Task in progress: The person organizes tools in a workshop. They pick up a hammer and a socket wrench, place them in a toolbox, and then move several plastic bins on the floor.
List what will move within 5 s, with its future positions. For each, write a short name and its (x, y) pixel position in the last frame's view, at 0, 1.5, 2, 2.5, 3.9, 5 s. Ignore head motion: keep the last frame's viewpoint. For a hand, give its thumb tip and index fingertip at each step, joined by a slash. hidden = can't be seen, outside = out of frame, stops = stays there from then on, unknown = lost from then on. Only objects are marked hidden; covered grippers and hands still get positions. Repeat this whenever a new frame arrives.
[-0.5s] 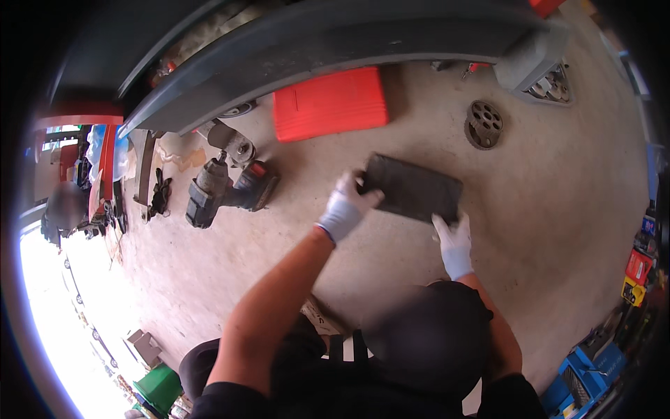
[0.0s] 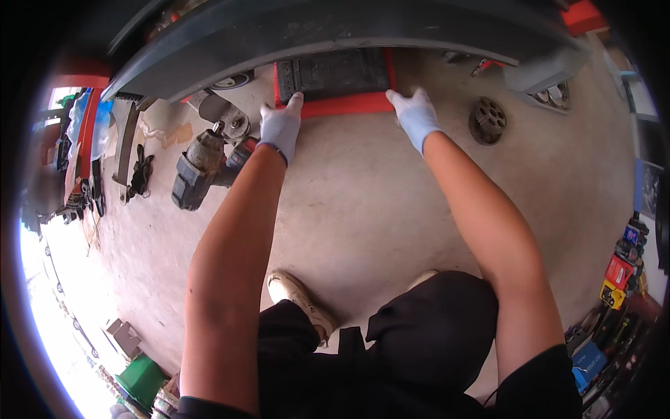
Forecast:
red plastic tool case: (337, 103) (331, 71) stops
round metal pulley with holes: (487, 119) (417, 80) (412, 62) stops
left hand: (303, 100)/(278, 102) (294, 261)/(295, 238) (260, 267)/(257, 249) (217, 178)/(192, 137) (274, 111)/(285, 55) (319, 266)/(321, 241)
right hand: (386, 94)/(406, 93) (427, 81)/(428, 87) (421, 100)/(422, 92) (473, 149)/(464, 135) (352, 290)/(361, 263) (376, 321)/(375, 304)

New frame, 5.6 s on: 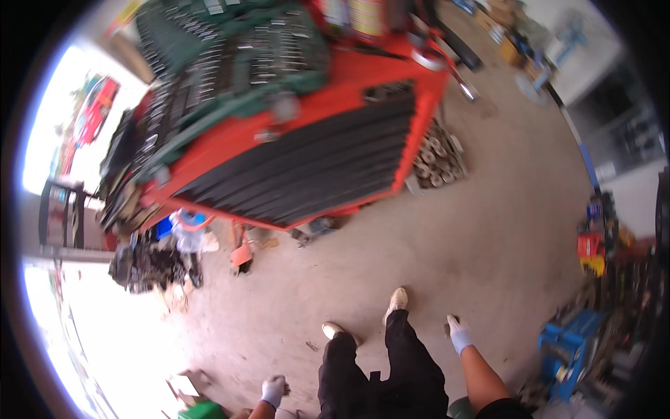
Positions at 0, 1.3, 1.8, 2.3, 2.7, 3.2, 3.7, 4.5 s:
black work glove with orange cuff: (410, 133) (410, 133) (410, 133) (410, 133) (408, 131) (408, 129) (401, 119) (415, 78)
left hand: (285, 378)/(287, 378) (443, 230)/(434, 235) (463, 105)/(458, 111) (409, 140)/(401, 145) (401, 139)/(398, 142) (401, 136)/(398, 136) (388, 123)/(385, 124) (415, 87)/(413, 88)
right hand: (449, 317)/(446, 321) (538, 192)/(533, 197) (484, 102)/(483, 108) (449, 109)/(451, 115) (449, 104)/(451, 110) (446, 102)/(449, 108) (444, 99)/(446, 105) (464, 112)/(465, 118)

